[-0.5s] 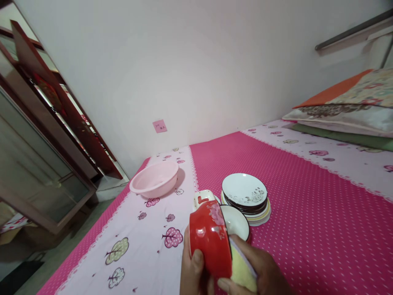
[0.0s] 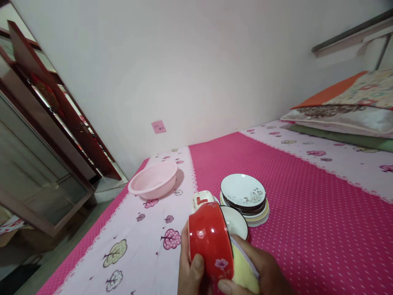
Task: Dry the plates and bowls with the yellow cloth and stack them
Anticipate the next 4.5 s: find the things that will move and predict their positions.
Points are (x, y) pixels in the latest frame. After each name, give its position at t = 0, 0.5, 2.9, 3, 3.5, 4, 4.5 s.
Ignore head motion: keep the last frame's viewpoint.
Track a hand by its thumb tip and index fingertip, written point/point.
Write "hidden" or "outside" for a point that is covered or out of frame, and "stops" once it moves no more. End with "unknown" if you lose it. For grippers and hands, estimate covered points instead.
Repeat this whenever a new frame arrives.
red floral bowl with white interior: (211, 244) (213, 247) (193, 232) (183, 231) (197, 233) (240, 254) (255, 257)
yellow cloth with lilac trim: (244, 269) (250, 269) (247, 221) (275, 202) (328, 186) (288, 256) (292, 251)
left hand: (195, 250)/(196, 217) (188, 256)/(192, 221) (180, 232)/(181, 220) (177, 233)/(177, 220) (189, 233)/(190, 221) (212, 246)/(209, 242) (228, 240)/(228, 239)
right hand: (221, 275)/(213, 243) (220, 279)/(211, 250) (270, 224)/(251, 210) (291, 210)/(282, 192) (318, 200)/(316, 194) (262, 233)/(265, 229) (276, 230)/(263, 221)

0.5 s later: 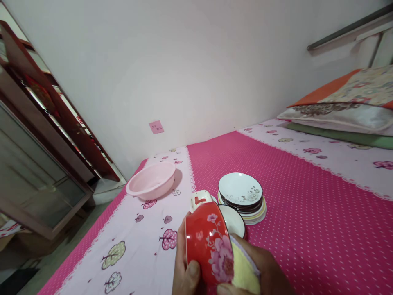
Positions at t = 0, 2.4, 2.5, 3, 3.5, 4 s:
red floral bowl with white interior: (209, 247) (190, 232) (180, 232) (194, 233) (236, 253) (252, 256)
yellow cloth with lilac trim: (245, 268) (242, 221) (269, 200) (320, 184) (282, 254) (287, 248)
left hand: (184, 257)/(189, 222) (177, 233)/(178, 221) (174, 234)/(175, 221) (186, 233)/(187, 221) (209, 245)/(206, 242) (224, 240)/(225, 239)
right hand: (216, 279)/(207, 250) (264, 223)/(245, 209) (285, 209)/(276, 191) (310, 198)/(309, 192) (257, 232)/(260, 228) (272, 228)/(259, 220)

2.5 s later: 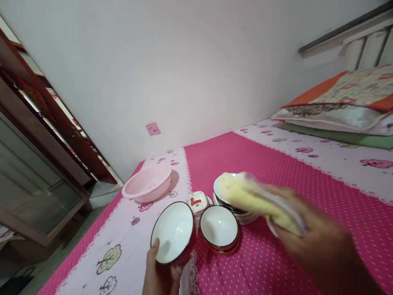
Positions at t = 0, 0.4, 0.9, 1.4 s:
red floral bowl with white interior: (174, 234) (188, 234) (227, 253) (242, 255)
yellow cloth with lilac trim: (257, 201) (302, 184) (270, 252) (276, 246)
left hand: (167, 236)/(169, 223) (179, 235)/(181, 223) (201, 246)/(199, 243) (216, 240)/(218, 239)
right hand: (270, 208)/(263, 191) (292, 198)/(293, 192) (247, 231)/(250, 228) (262, 227)/(250, 220)

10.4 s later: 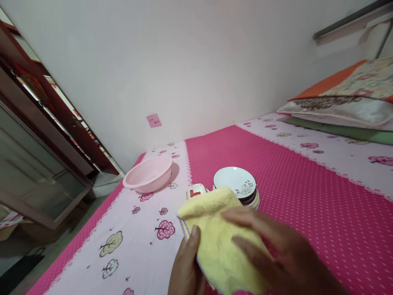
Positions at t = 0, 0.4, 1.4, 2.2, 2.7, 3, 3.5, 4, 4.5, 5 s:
yellow cloth with lilac trim: (224, 238) (252, 247) (219, 232) outside (303, 294) (304, 294) outside outside (299, 283) (303, 293)
left hand: (197, 226)/(212, 214) (223, 241)/(231, 222) (223, 238)/(216, 223) (279, 284)/(266, 270) (256, 274)/(253, 268) (261, 280)/(257, 274) (251, 272)/(259, 274) (259, 289)/(244, 267) outside (261, 267)/(266, 247)
right hand: (234, 233)/(220, 217) (252, 195)/(244, 193) (229, 239)/(217, 206) (352, 260)/(337, 247) (354, 280)/outside (351, 273)/(355, 277) outside/(296, 248) outside/(359, 272) (352, 283)/(350, 277) outside/(348, 271)

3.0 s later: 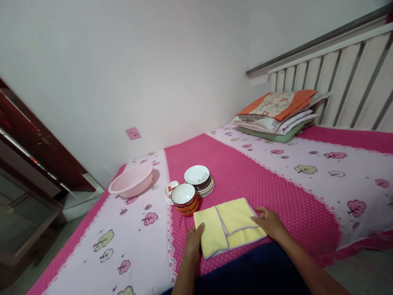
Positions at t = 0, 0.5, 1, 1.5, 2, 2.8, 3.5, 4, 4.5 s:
yellow cloth with lilac trim: (229, 226) (217, 229) (228, 224) (228, 222) (228, 225) (227, 223) (210, 228) (210, 230) (211, 231)
left hand: (206, 223)/(208, 224) (202, 221)/(208, 224) (205, 227)/(200, 222) (229, 233)/(233, 231) (210, 220)/(214, 210) (215, 217)/(218, 212) (194, 230)/(192, 221) (198, 233)/(193, 221) (197, 235)/(192, 223)
right hand: (250, 211)/(252, 212) (225, 215)/(220, 201) (250, 211)/(247, 206) (249, 215)/(250, 213) (248, 215)/(247, 209) (245, 208)/(246, 209) (206, 223)/(200, 218) (203, 233)/(196, 216) (218, 223)/(216, 214)

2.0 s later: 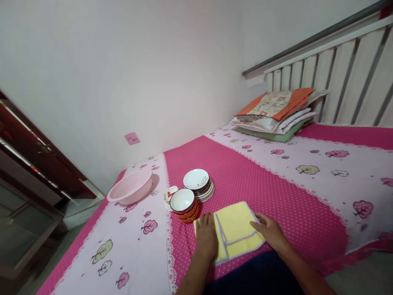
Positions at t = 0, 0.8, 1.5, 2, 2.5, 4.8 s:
yellow cloth with lilac trim: (229, 232) (228, 230) (211, 235) (211, 238) (212, 239) (192, 178)
left hand: (210, 226)/(214, 216) (216, 224)/(218, 218) (194, 238)/(192, 228) (199, 241)/(194, 229) (197, 243)/(193, 230) (199, 245)/(199, 234)
right hand: (250, 221)/(249, 214) (247, 213)/(247, 215) (206, 231)/(200, 225) (203, 241)/(196, 223) (219, 230)/(216, 220) (194, 177)/(195, 176)

